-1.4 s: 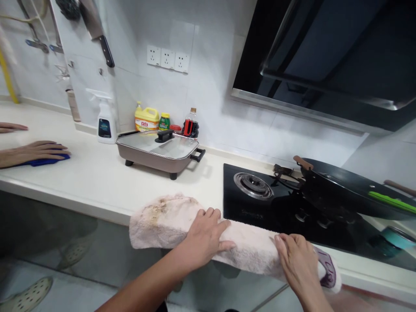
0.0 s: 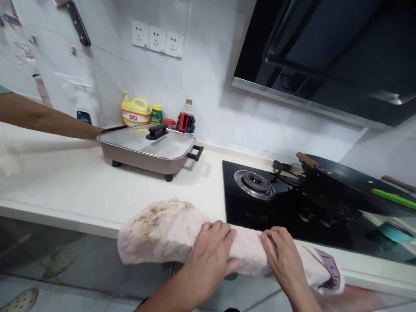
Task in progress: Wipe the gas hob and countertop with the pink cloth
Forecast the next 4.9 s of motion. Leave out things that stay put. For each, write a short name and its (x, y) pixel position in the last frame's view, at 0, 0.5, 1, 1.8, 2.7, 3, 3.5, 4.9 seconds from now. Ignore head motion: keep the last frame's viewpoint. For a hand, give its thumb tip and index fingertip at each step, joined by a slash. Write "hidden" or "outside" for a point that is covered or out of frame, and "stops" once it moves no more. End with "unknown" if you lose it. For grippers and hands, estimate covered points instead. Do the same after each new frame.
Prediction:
left hand: (242, 266)/(237, 236) (230, 239)/(221, 214) (221, 242)/(214, 210) (221, 242)/(220, 222) stops

